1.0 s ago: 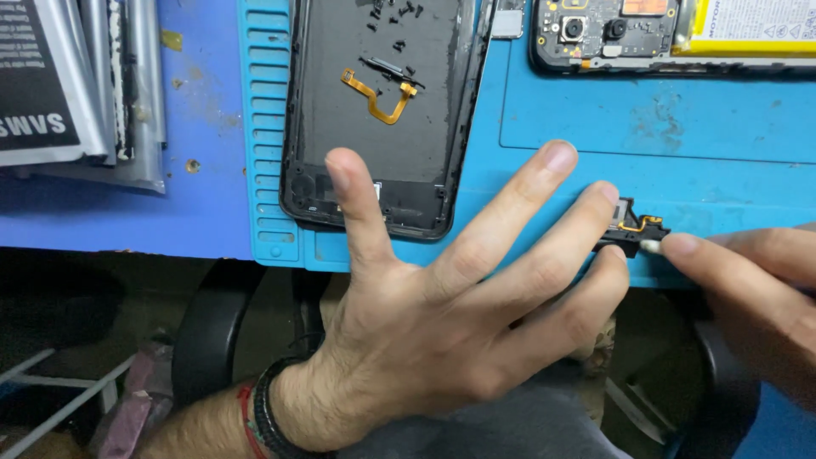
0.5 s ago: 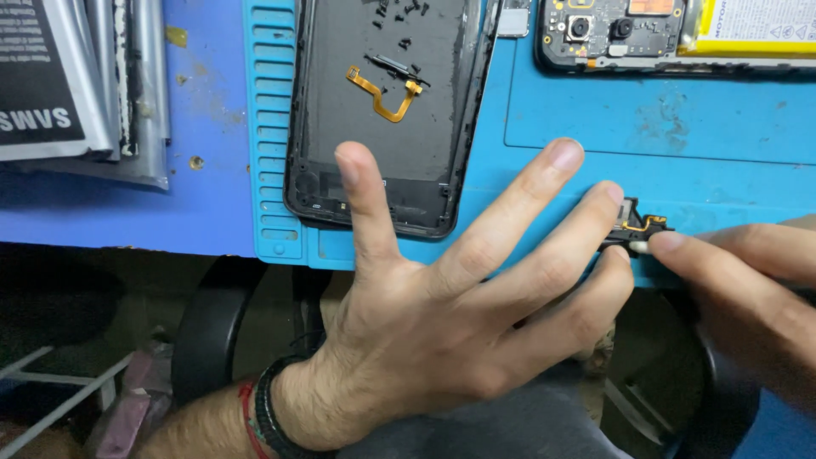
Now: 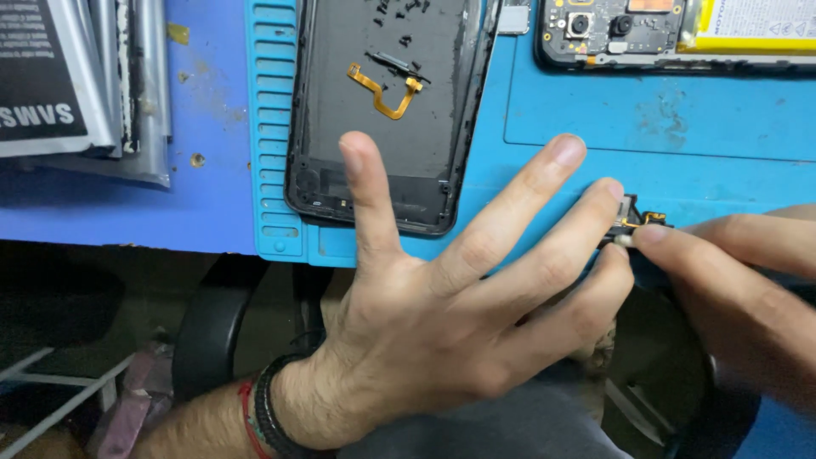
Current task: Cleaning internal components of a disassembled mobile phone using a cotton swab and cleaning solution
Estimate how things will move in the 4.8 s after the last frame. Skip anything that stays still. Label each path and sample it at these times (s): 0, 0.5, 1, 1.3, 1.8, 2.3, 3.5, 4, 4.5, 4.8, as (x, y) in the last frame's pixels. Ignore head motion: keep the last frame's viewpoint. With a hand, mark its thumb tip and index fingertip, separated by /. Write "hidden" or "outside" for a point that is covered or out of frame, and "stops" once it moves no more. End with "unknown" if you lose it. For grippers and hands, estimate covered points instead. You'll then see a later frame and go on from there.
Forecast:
white cotton swab: (626, 240) (652, 242) (651, 239) (676, 233) (609, 232) (629, 231) (648, 229) (640, 227) (642, 226) (615, 228)
black phone speaker module: (631, 221) (626, 225) (623, 226) (621, 228) (621, 218) (628, 215) (628, 209) (619, 209) stops
left hand: (625, 290)/(619, 254) (614, 275)/(609, 257) (614, 289)/(605, 258) (619, 291)/(611, 261) (616, 292)/(616, 265) (601, 276)/(608, 265) (616, 265)/(610, 245) (605, 270)/(603, 246) (602, 274)/(605, 247) (601, 278)/(601, 247)
right hand: (686, 270)/(644, 227) (691, 279)/(666, 236) (696, 274)/(665, 231) (700, 266)/(687, 223) (654, 274)/(625, 224) (678, 262)/(642, 226) (654, 209)/(640, 182) (711, 218)/(697, 178) (689, 244)/(657, 203) (673, 296)/(626, 232)

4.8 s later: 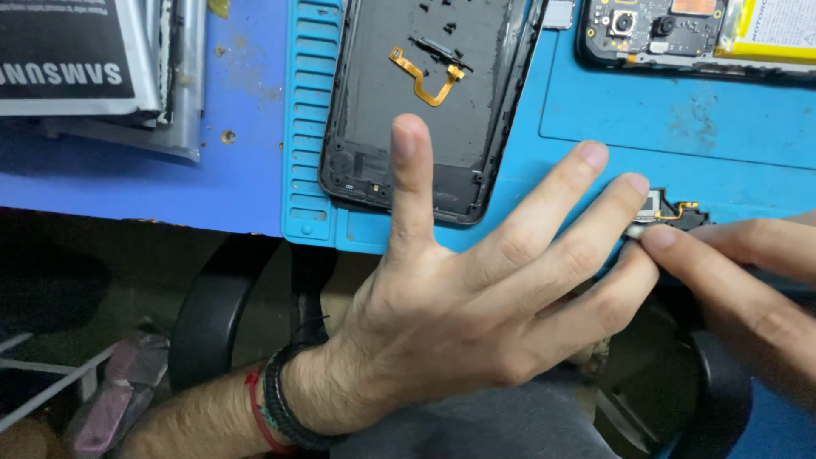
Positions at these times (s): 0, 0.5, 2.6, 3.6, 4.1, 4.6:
white cotton swab: (636, 232) (666, 233) (772, 195) outside outside outside
black phone speaker module: (659, 212) (666, 212) (764, 200) outside outside outside
left hand: (643, 276)/(640, 246) (646, 272)/(644, 245) (727, 194)/(719, 170) outside/(744, 280) outside (806, 100)/outside
right hand: (689, 301)/(649, 236) (703, 292)/(678, 240) (800, 241)/(798, 198) outside outside outside

